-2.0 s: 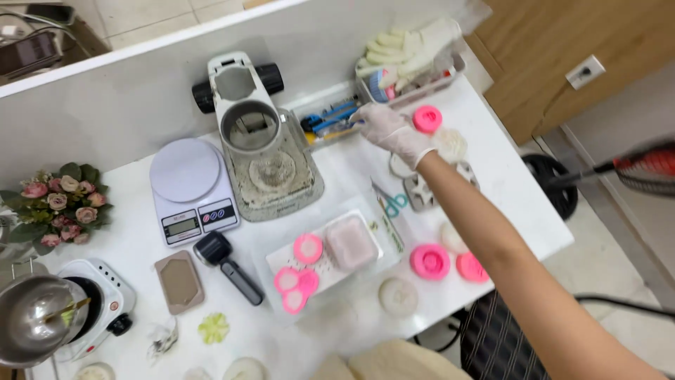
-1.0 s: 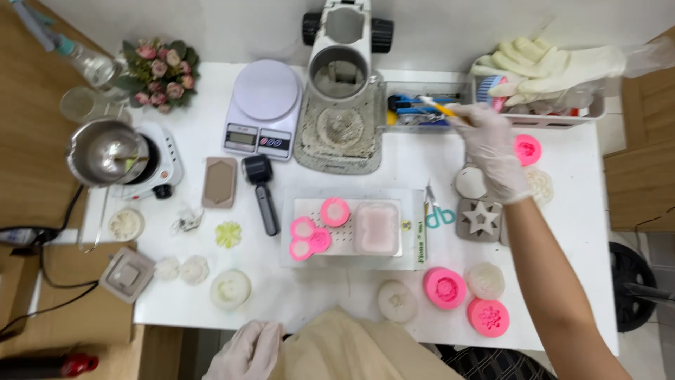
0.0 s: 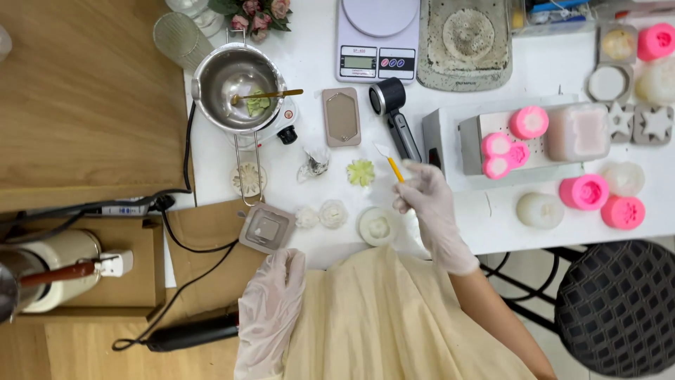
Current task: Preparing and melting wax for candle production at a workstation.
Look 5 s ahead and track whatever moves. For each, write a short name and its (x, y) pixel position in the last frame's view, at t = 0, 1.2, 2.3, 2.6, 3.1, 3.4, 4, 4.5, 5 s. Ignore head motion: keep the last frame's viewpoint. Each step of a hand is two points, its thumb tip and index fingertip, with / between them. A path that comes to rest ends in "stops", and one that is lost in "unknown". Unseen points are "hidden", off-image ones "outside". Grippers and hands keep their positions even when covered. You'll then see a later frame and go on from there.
yellow-handled craft knife: (393, 167) (361, 147) (373, 157) (361, 164) (358, 164) (359, 162) (354, 163) (367, 161) (302, 194)
steel melting pot with wire handle: (238, 89) (238, 89) (238, 89) (238, 89) (238, 89) (238, 89) (238, 89) (238, 89) (224, 97)
left hand: (291, 277)/(300, 264) (284, 267)/(283, 257) (279, 265)/(276, 258) (282, 264)/(279, 258) (298, 259)/(297, 256) (289, 263)/(286, 258) (289, 266)/(285, 256) (240, 243)/(238, 237) (242, 158)/(265, 164)
right hand: (405, 183)/(407, 170) (368, 160)/(367, 153) (379, 174)/(382, 163) (368, 180)/(371, 170) (366, 177)/(367, 168) (368, 177)/(370, 167) (365, 183)/(362, 164) (371, 170)/(383, 163) (277, 107)/(273, 96)

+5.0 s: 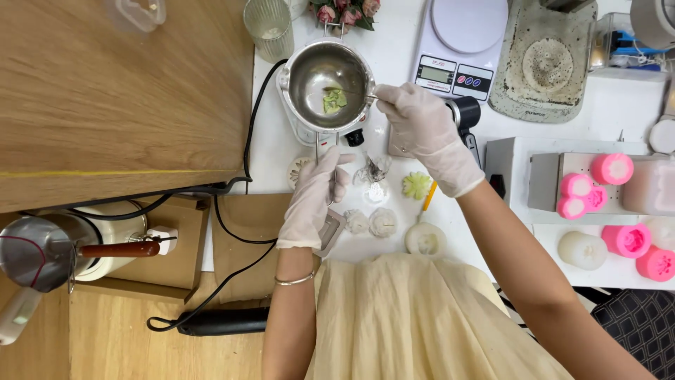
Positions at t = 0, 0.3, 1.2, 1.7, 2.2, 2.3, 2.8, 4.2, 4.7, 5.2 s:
steel melting pot with wire handle: (328, 87) (341, 84) (350, 89) (354, 88) (355, 90) (354, 90) (342, 93) (346, 109) (345, 98) (350, 95)
long gold spoon: (371, 97) (359, 101) (393, 86) (398, 90) (391, 109) (387, 114) (441, 136) (463, 257) (468, 156) (395, 99)
left hand: (334, 151)/(348, 159) (346, 151)/(355, 167) (346, 156)/(349, 171) (346, 155)/(345, 166) (348, 156)/(341, 164) (348, 157)/(341, 165) (343, 156)/(349, 167) (347, 152)/(351, 166) (344, 154)/(347, 164) (346, 159)/(349, 171)
right hand: (380, 104)/(378, 93) (372, 100)/(365, 94) (414, 80)/(400, 83) (420, 84)/(406, 85) (417, 103)/(401, 106) (415, 107)/(399, 109) (478, 136)/(460, 133) (473, 271)/(468, 262) (508, 157)/(486, 153) (418, 99)/(404, 97)

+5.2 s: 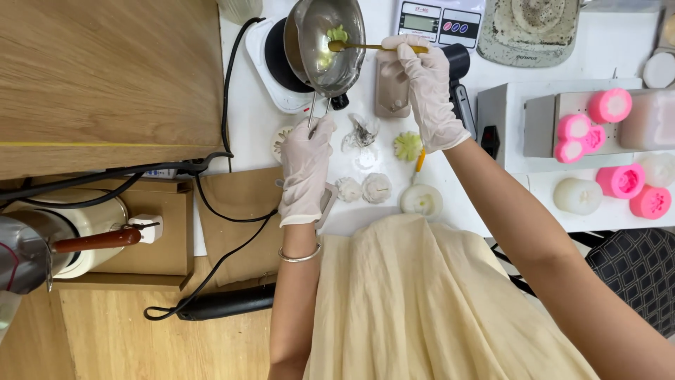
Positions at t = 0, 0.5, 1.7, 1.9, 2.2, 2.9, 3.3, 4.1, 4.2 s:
steel melting pot with wire handle: (326, 44) (333, 42) (326, 48) (324, 51) (323, 53) (323, 45) (327, 42) (313, 52) (313, 53)
long gold spoon: (377, 46) (372, 67) (475, 204) (472, 208) (457, 212) (402, 74) (374, 53) (482, 192) (482, 201)
right hand: (401, 45)/(386, 45) (407, 60)/(388, 62) (501, 207)/(485, 205) (494, 210)/(478, 209) (474, 226)/(467, 219) (434, 77)/(417, 73) (401, 48)/(384, 49) (517, 191)/(496, 191) (514, 198)/(494, 199)

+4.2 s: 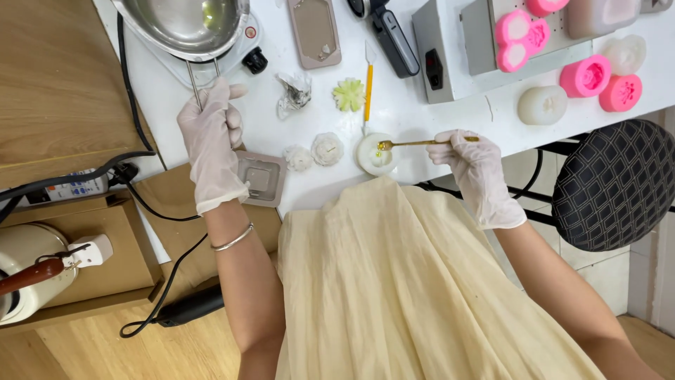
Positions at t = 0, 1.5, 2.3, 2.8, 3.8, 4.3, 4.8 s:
steel melting pot with wire handle: (184, 18) (191, 12) (203, 3) (190, 11) (201, 33) stops
long gold spoon: (427, 142) (364, 51) (263, 18) (414, 109) (412, 158) (416, 155) (418, 159)
left hand: (222, 79)/(239, 93) (225, 78)/(236, 91) (237, 85)/(246, 99) (230, 77)/(245, 94) stops
right hand: (457, 132)/(439, 138) (400, 49)/(380, 49) outside/(277, 8) (447, 95)/(428, 99) (428, 162)/(417, 161) (431, 161)/(421, 158) (432, 164)/(425, 160)

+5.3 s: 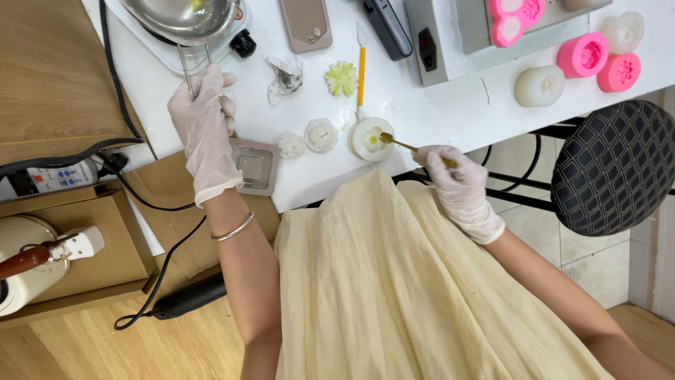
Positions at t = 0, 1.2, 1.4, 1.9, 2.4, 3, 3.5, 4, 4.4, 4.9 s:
steel melting pot with wire handle: (181, 11) outside outside outside outside (180, 1) (181, 3) outside outside outside
long gold spoon: (417, 150) (281, 2) (376, 57) (420, 136) (417, 138) (410, 142) (408, 148) (339, 14) outside (303, 16)
right hand: (428, 156)/(424, 152) outside (416, 45)/(394, 51) (449, 128)/(432, 135) (440, 130)/(426, 137) (424, 147)/(417, 142) (419, 153)/(416, 148) (368, 10)/(348, 12) outside (347, 2)/(325, 10)

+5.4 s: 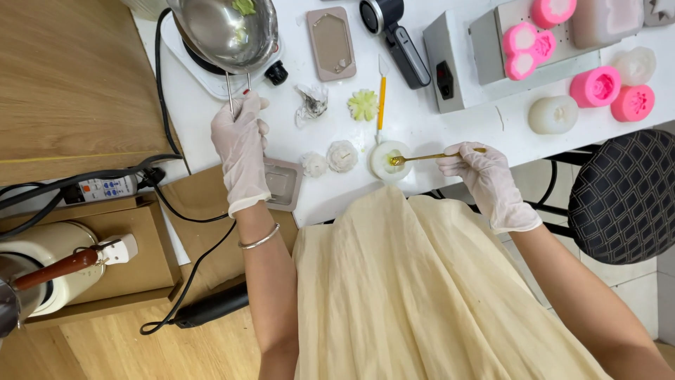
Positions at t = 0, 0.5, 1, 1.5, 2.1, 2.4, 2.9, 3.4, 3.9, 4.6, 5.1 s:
steel melting pot with wire handle: (225, 25) (227, 30) (228, 33) (228, 36) (225, 39) (223, 36) (227, 25) (231, 27) (231, 45) (235, 49) (235, 50)
long gold spoon: (437, 156) (433, 159) (431, 162) (428, 165) (423, 165) (421, 143) (283, 14) (319, 50) (434, 135) (409, 148) (405, 146)
right hand: (466, 144)/(450, 150) (456, 151)/(443, 156) (454, 156)/(443, 158) (445, 163)/(436, 163) (435, 168)/(431, 166) (437, 148)/(433, 145) (302, 3)/(291, 10) (358, 31)/(337, 40) (458, 108)/(451, 118) (416, 143)/(414, 142) (410, 144)/(407, 141)

